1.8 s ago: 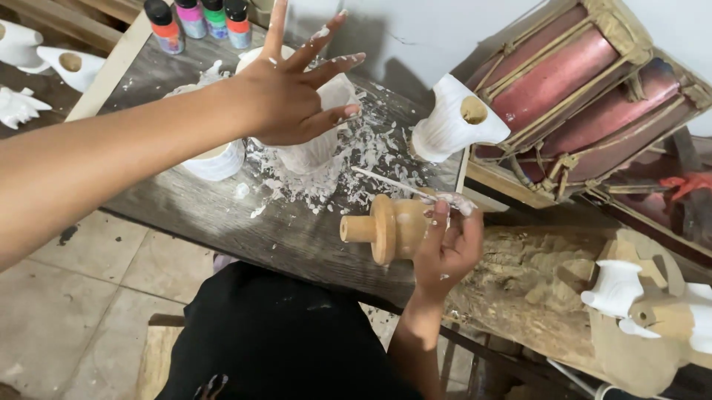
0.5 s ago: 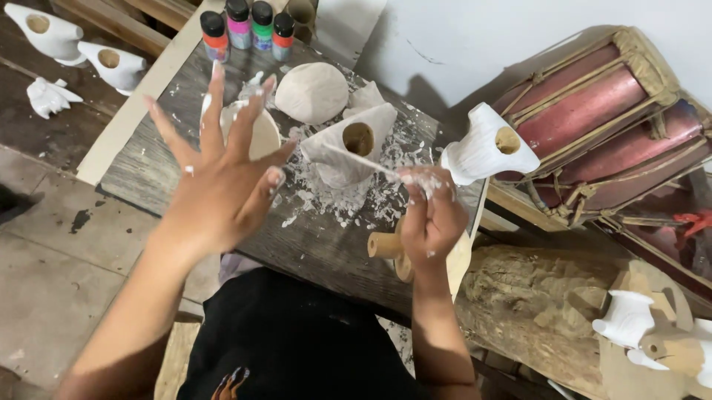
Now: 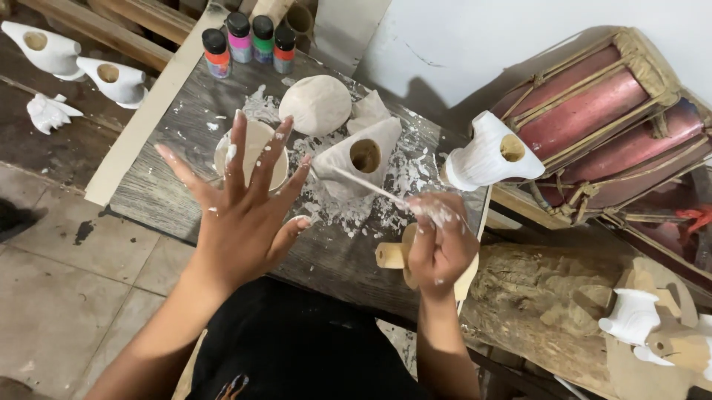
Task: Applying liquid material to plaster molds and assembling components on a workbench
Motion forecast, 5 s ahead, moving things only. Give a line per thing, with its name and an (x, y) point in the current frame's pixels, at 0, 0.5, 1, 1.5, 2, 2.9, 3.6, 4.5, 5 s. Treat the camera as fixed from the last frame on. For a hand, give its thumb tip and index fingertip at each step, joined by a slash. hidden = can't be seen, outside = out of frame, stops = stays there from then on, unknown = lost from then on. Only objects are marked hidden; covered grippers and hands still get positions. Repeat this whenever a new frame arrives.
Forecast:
thin white-coated applicator stick: (373, 187) (360, 195) (353, 205) (324, 206) (318, 210) (293, 214) (218, 177) stops
white torso-shaped piece with hole: (357, 161) (357, 161) (357, 161) (357, 161) (357, 161) (357, 161) (362, 158) (380, 167) (376, 166)
left hand: (322, 217)/(321, 154) (322, 228)/(316, 152) (317, 226)/(314, 144) (255, 205)/(268, 126) (217, 169)/(263, 114) (186, 132)/(259, 110) (158, 133)/(220, 105) (85, 142)/(165, 103) (124, 171)/(193, 129)
right hand: (423, 208)/(416, 203) (413, 226)/(407, 219) (404, 245)/(398, 234) (337, 268)/(351, 246) (303, 277)/(331, 265) (307, 246)/(303, 231) (375, 167)/(368, 158) (406, 179)/(396, 171) (410, 181)/(408, 192)

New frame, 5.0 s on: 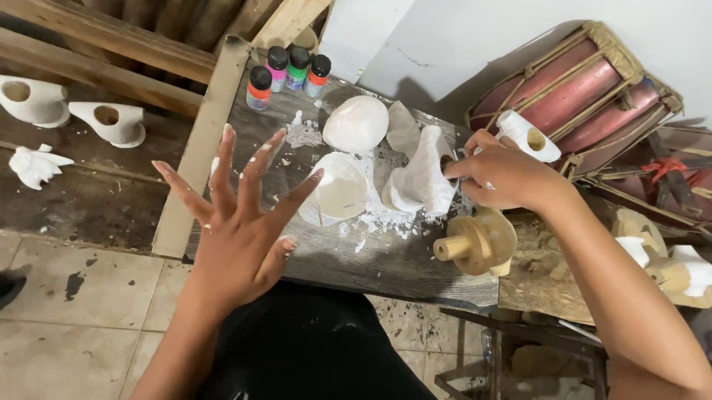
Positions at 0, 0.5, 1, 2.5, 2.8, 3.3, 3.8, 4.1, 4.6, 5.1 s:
white torso-shaped piece with hole: (424, 174) (424, 166) (420, 163) (436, 161) (439, 159) (440, 168) (436, 168) (434, 170) (439, 168) (440, 169)
left hand: (288, 228)/(324, 178) (320, 238)/(340, 174) (331, 225)/(356, 175) (425, 162)/(442, 147) (439, 160)/(447, 149) (444, 142)/(441, 141) (439, 135)/(433, 137) (448, 131)/(443, 137) (445, 135)/(441, 138) (446, 134)/(442, 126)
right hand: (468, 185)/(464, 194) (467, 182)/(458, 182) (460, 174)/(437, 165) (449, 155)/(454, 159) (447, 153)/(451, 158) (451, 134)/(455, 140) (457, 124)/(455, 129) (456, 127)/(451, 136) (459, 133)/(464, 141) (475, 138)/(469, 134)

